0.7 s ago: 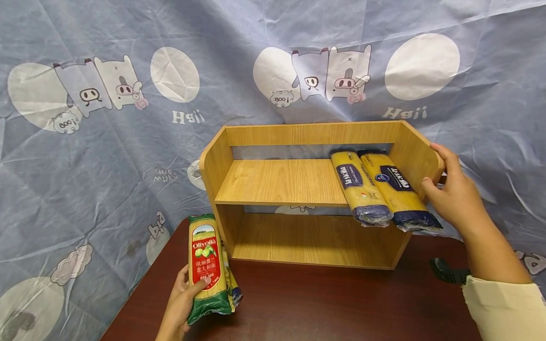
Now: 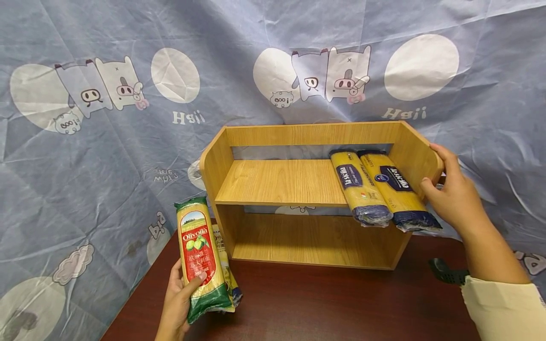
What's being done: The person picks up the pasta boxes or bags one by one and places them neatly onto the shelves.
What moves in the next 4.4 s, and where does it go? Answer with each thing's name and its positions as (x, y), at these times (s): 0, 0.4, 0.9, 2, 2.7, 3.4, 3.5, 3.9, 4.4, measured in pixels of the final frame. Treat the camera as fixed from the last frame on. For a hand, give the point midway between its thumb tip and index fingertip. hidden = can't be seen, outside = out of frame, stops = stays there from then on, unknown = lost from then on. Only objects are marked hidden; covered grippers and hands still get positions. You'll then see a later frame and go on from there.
green and red Olivoila spaghetti bag: (200, 256) (196, 251) (194, 246) (214, 239) (233, 244) (243, 242) (243, 241) (245, 237) (247, 228)
left hand: (201, 264) (196, 260) (195, 257) (214, 254) (232, 254) (239, 251) (239, 250) (242, 244) (244, 235)

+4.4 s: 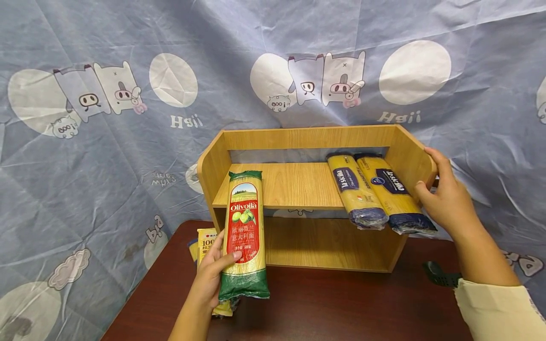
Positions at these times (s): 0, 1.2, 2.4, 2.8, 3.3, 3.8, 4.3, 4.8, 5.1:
green and red Olivoila spaghetti bag: (244, 231) (252, 210) (253, 209) (256, 208) (267, 206) (276, 204) (287, 202) (300, 199) (308, 197)
left hand: (241, 238) (252, 214) (245, 233) (249, 231) (260, 228) (269, 224) (282, 222) (295, 218) (304, 216)

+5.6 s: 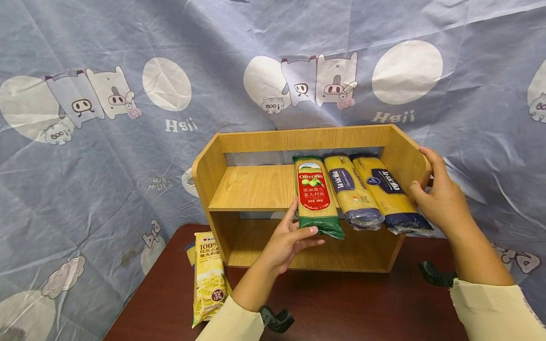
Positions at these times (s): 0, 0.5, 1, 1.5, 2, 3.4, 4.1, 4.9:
left hand: (313, 211) (319, 209) (315, 215) (307, 229) (296, 231) (229, 249) (208, 267) (200, 282)

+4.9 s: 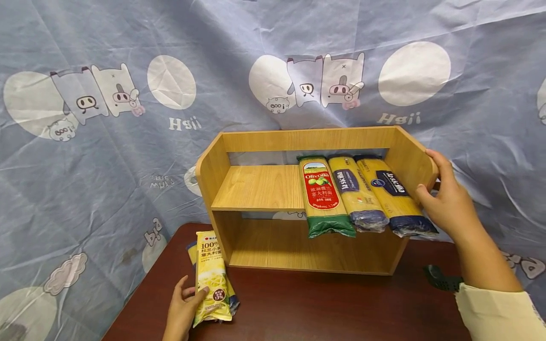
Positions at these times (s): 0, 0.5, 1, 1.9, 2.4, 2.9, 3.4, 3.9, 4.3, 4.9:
pale yellow 100% durum pasta bag: (211, 273) (211, 273) (210, 273) (208, 273) (200, 270) (199, 272) (198, 271) (195, 269) (191, 264) (185, 260)
left hand: (202, 281) (211, 287) (213, 289) (209, 286) (203, 283) (206, 286) (205, 287) (203, 284) (199, 282) (193, 280)

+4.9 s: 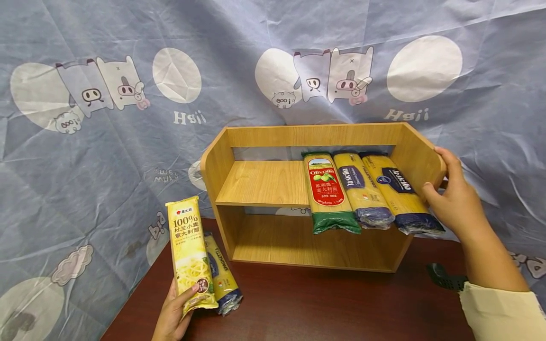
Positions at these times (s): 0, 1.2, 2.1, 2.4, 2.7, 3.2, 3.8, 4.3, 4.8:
pale yellow 100% durum pasta bag: (190, 254) (188, 247) (191, 243) (199, 243) (208, 246) (224, 247) (228, 248) (229, 246) (230, 241)
left hand: (197, 274) (199, 274) (203, 275) (208, 275) (214, 278) (226, 277) (231, 276) (230, 270) (229, 265)

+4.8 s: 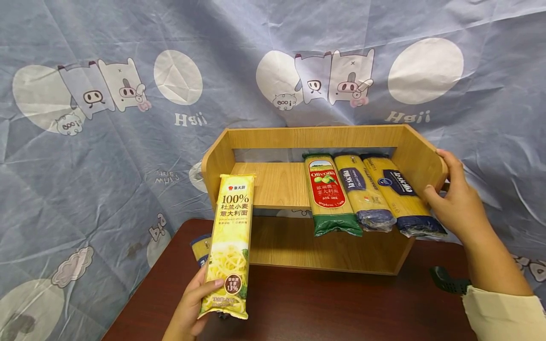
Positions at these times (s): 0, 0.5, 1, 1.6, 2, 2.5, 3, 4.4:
pale yellow 100% durum pasta bag: (230, 243) (231, 237) (232, 225) (237, 211) (237, 211) (238, 211) (243, 208) (265, 201)
left hand: (230, 267) (227, 260) (226, 245) (231, 228) (225, 225) (222, 233) (230, 228) (253, 216)

